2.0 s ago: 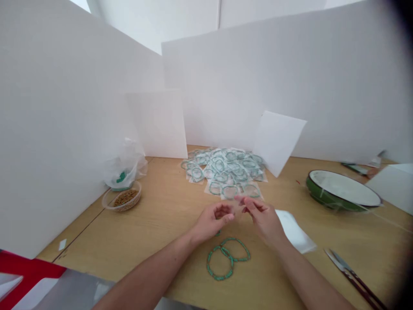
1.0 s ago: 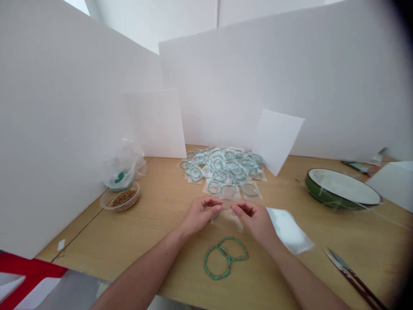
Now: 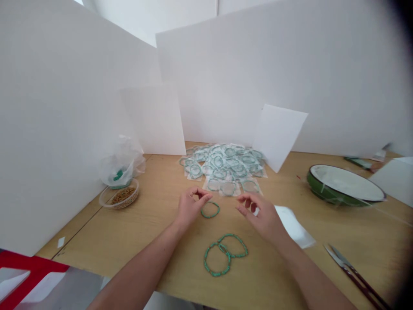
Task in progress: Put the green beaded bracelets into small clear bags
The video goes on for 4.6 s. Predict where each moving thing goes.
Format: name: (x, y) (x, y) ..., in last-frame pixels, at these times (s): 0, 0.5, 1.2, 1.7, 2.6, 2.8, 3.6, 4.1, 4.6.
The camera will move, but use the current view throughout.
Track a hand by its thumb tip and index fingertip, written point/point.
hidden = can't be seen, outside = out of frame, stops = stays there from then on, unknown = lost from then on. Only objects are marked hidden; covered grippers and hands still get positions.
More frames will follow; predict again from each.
small clear plastic bag: (221, 201) (221, 204) (225, 207) (226, 209) (227, 208) (225, 208) (222, 209) (226, 215) (227, 221)
green beaded bracelet: (232, 246) (236, 216) (231, 205) (228, 207) (229, 207) (227, 207) (222, 209) (226, 214) (228, 223)
left hand: (212, 196)/(208, 198) (215, 198)/(210, 201) (224, 209)/(220, 210) (224, 208)/(222, 205) (226, 209)/(225, 203) (223, 204)/(223, 199) (216, 196)/(217, 199) (219, 199)/(219, 197) (226, 204)/(226, 202)
right hand: (237, 210)/(237, 207) (242, 210)/(242, 215) (241, 205)/(241, 206) (238, 208)/(234, 208) (238, 209)/(234, 207) (238, 209)/(234, 209) (238, 206)/(236, 203) (236, 206)/(234, 205) (235, 206)/(228, 200)

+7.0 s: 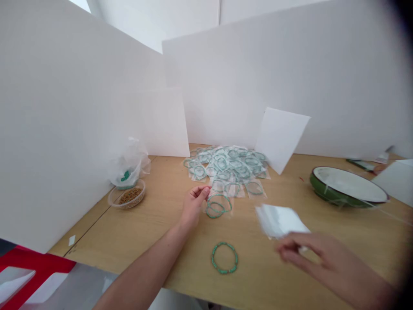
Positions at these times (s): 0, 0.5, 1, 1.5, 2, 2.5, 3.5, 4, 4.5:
small clear plastic bag: (221, 204) (226, 207) (231, 211) (230, 210) (230, 212) (227, 212) (229, 215) hidden hidden
green beaded bracelet: (220, 205) (226, 208) (231, 210) (230, 208) (230, 211) (227, 211) (229, 214) hidden hidden
left hand: (210, 189)/(210, 189) (217, 192)/(216, 192) (221, 198)/(219, 197) (218, 199)/(215, 197) (218, 197)/(215, 201) (213, 190)/(211, 192) unknown
right hand: (270, 241)/(268, 239) (236, 198)/(236, 202) (240, 199)/(241, 199) (242, 199)/(242, 202) (240, 200)/(240, 204) (236, 202)/(240, 203) (235, 206)/(239, 197) (255, 208)/(258, 209) (262, 211)/(263, 213)

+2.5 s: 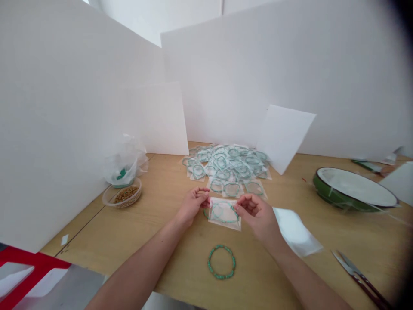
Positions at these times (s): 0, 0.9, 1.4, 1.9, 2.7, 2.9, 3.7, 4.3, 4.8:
small clear plastic bag: hidden hidden hidden hidden (285, 233) (285, 234) (226, 219) (229, 201) (225, 210)
right hand: (234, 204)/(239, 205) (233, 208)/(238, 198) (255, 209)/(258, 210) (262, 213)/(263, 214) (276, 215)/(276, 217) (279, 222)/(279, 222) (233, 205)/(229, 212) (241, 203)/(241, 206) (236, 205)/(238, 192)

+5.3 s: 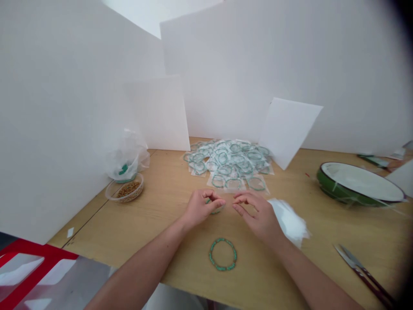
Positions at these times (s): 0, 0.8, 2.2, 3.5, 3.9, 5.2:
green beaded bracelet: (214, 207) (221, 210) (236, 203) (230, 207) (231, 211) (222, 201)
small clear plastic bag: (227, 205) (219, 189) (230, 203) (229, 207) (229, 211) (222, 200)
left hand: (225, 202)/(222, 205) (215, 189)/(211, 191) (227, 204)/(227, 201) (222, 194)/(223, 190) (221, 194)/(221, 197) (211, 186)/(213, 189)
right hand: (236, 205)/(236, 207) (228, 216)/(225, 218) (245, 200)/(240, 194) (241, 200)/(239, 202) (243, 199)/(242, 195) (285, 191)/(282, 195)

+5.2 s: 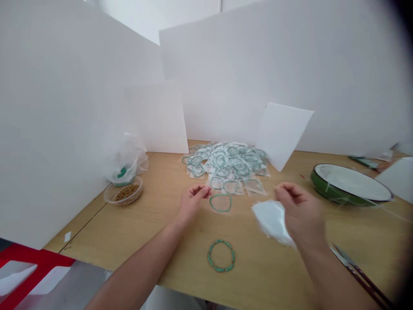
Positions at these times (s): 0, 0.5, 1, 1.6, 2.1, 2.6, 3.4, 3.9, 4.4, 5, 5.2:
green beaded bracelet: (221, 203) (219, 199) (223, 205) (226, 209) (227, 211) (230, 212) (226, 216) (226, 215) (230, 211) stops
small clear plastic bag: (220, 201) (219, 198) (223, 204) (225, 209) (227, 211) (230, 211) (226, 216) (226, 217) (229, 213) stops
left hand: (209, 188)/(212, 191) (208, 186)/(210, 190) (211, 190)/(212, 193) (218, 194)/(217, 191) (216, 196)/(213, 195) (207, 185)/(213, 187) (222, 205)/(224, 202) (222, 207)/(223, 203) (222, 204)/(221, 197) (225, 206)/(224, 207) (226, 206)/(225, 209)

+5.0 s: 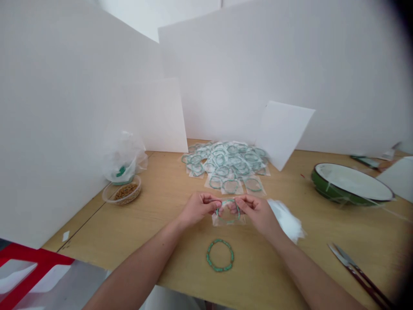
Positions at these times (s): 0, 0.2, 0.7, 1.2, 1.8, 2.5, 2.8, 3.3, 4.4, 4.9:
green beaded bracelet: (228, 211) (227, 212) (224, 221) hidden hidden hidden hidden hidden hidden hidden
small clear plastic bag: (228, 213) (227, 213) (223, 222) hidden hidden hidden hidden hidden hidden hidden
small clear plastic bag: hidden hidden hidden hidden (281, 227) (232, 216) (226, 197) (226, 214) (229, 201) (228, 212)
left hand: (224, 205)/(223, 206) (225, 205)/(223, 208) (225, 206)/(222, 213) (211, 187)/(210, 191) (215, 194)/(213, 196) (229, 212)/(227, 211) (220, 197)/(215, 201) (221, 204)/(219, 190) (221, 204)/(218, 205) (230, 221)/(229, 194)
right hand: (236, 200)/(232, 204) (236, 200)/(230, 199) (229, 216)/(232, 225) (262, 207)/(265, 208) (277, 213)/(278, 216) (233, 201)/(231, 207) (250, 192)/(237, 198) (238, 206)/(237, 210) (241, 197)/(233, 197) (237, 207)/(234, 197)

